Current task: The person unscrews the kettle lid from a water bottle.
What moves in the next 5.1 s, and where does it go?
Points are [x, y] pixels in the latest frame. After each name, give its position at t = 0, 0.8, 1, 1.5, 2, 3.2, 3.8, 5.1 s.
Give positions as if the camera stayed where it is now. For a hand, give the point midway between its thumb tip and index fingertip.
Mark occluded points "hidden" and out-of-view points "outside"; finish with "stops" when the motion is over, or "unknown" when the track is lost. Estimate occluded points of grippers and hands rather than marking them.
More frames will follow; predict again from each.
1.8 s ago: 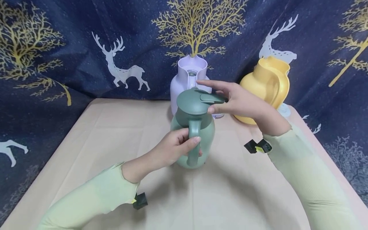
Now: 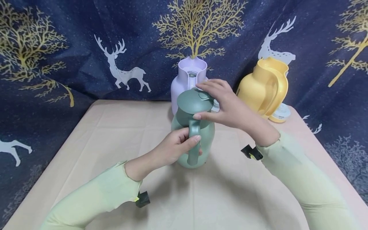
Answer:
right hand: [195, 101] [192, 103] [193, 102] [206, 99] [199, 96] [197, 101] [196, 100] [193, 100]

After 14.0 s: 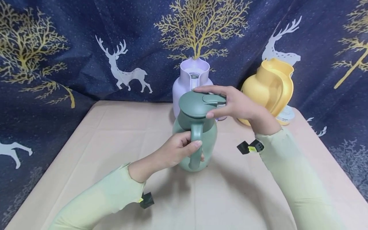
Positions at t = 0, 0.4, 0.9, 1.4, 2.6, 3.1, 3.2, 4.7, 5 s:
right hand: [200, 102] [198, 101] [204, 98] [200, 104] [217, 92] [202, 100] stops

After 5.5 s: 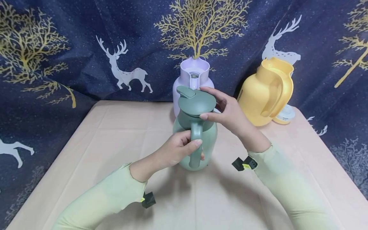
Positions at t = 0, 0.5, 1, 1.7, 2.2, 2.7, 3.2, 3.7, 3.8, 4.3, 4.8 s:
green kettle lid: [197, 102] [196, 100] [198, 95] [202, 88] [216, 84] [241, 100] [249, 112] [248, 124] [246, 127] [242, 136] [239, 144]
right hand: [199, 99] [201, 97] [203, 91] [206, 84] [221, 80] [243, 98] [252, 111] [251, 124] [249, 127] [245, 137] [241, 144]

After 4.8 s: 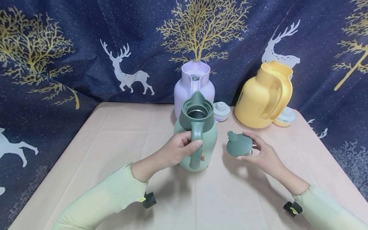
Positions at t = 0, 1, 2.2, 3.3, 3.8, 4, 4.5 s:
green kettle: [196, 137] [196, 138] [197, 138] [196, 138] [180, 134] [176, 132] [155, 120]
green kettle lid: [239, 145] [243, 154] [230, 158] [230, 159] [220, 156] [212, 154] [193, 144]
left hand: [203, 146] [204, 146] [202, 145] [197, 147] [175, 139] [168, 136] [145, 122]
right hand: [241, 145] [240, 155] [229, 159] [235, 162] [225, 160] [217, 158] [197, 150]

